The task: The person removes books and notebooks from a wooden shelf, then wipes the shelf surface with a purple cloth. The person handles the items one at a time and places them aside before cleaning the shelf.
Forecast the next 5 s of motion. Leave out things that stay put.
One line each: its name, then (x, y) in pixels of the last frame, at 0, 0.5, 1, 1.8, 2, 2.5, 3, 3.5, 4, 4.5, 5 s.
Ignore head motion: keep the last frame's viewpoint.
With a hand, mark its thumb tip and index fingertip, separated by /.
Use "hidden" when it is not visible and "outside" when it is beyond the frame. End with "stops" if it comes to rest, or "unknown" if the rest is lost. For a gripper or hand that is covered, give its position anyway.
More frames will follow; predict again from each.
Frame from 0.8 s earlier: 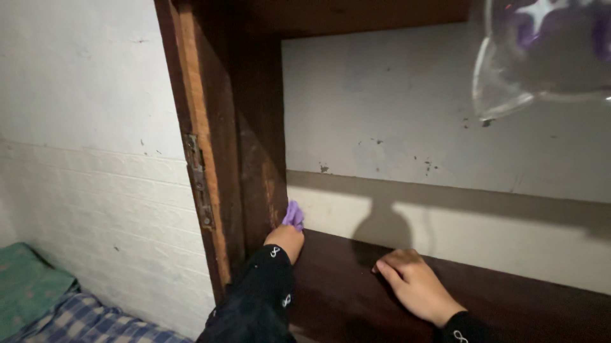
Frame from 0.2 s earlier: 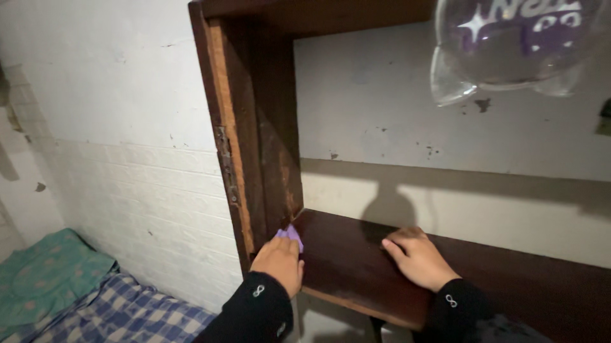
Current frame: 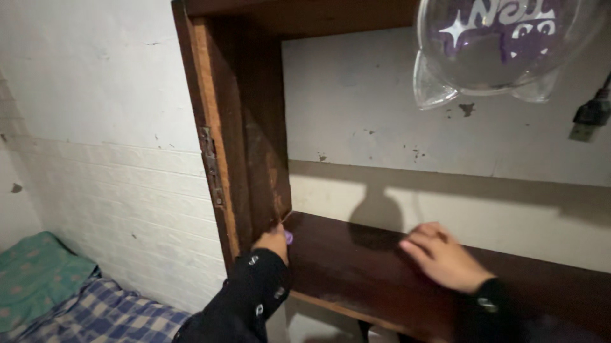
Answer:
purple cloth: (286, 236) (410, 244) (420, 251) (378, 223) (429, 229) (448, 222) (480, 239) (352, 217) (312, 201) (288, 206) (273, 234)
left hand: (282, 244)/(281, 234) (438, 270)/(437, 267) (397, 259)/(401, 258) (400, 230)/(399, 229) (467, 245)/(472, 250) (462, 241)/(463, 225) (465, 254)/(462, 256) (336, 221)/(334, 222) (306, 214)/(303, 209) (302, 209)/(295, 209) (278, 249)/(273, 248)
right hand: (407, 248)/(406, 245) (473, 223)/(471, 226) (481, 226)/(476, 232) (471, 224)/(468, 230) (497, 216)/(488, 225) (526, 213)/(512, 224) (500, 219)/(490, 227) (363, 227)/(363, 226) (345, 231)/(348, 233) (351, 230)/(354, 232) (355, 230)/(357, 240)

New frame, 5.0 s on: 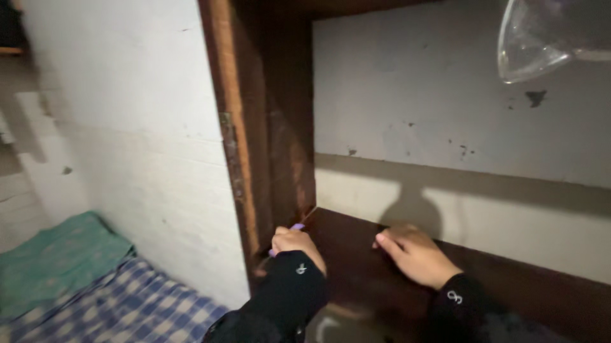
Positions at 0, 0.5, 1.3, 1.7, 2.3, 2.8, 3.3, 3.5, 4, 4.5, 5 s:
purple cloth: (291, 232) (307, 220) (331, 202) (308, 223) (307, 258) (377, 280) outside outside outside (477, 342) outside
left hand: (295, 248)/(291, 247) (306, 213)/(304, 212) (332, 217)/(322, 202) (303, 244)/(301, 245) (306, 271)/(310, 252) (397, 308)/(399, 293) outside outside (429, 300)/(412, 270) (427, 300)/(412, 266) (553, 329)/(544, 293)
right hand: (380, 238)/(382, 247) (373, 246)/(373, 250) (374, 245)/(376, 249) (373, 246)/(372, 249) (369, 244)/(370, 246) (474, 290)/(464, 280) outside outside outside outside/(461, 332) outside

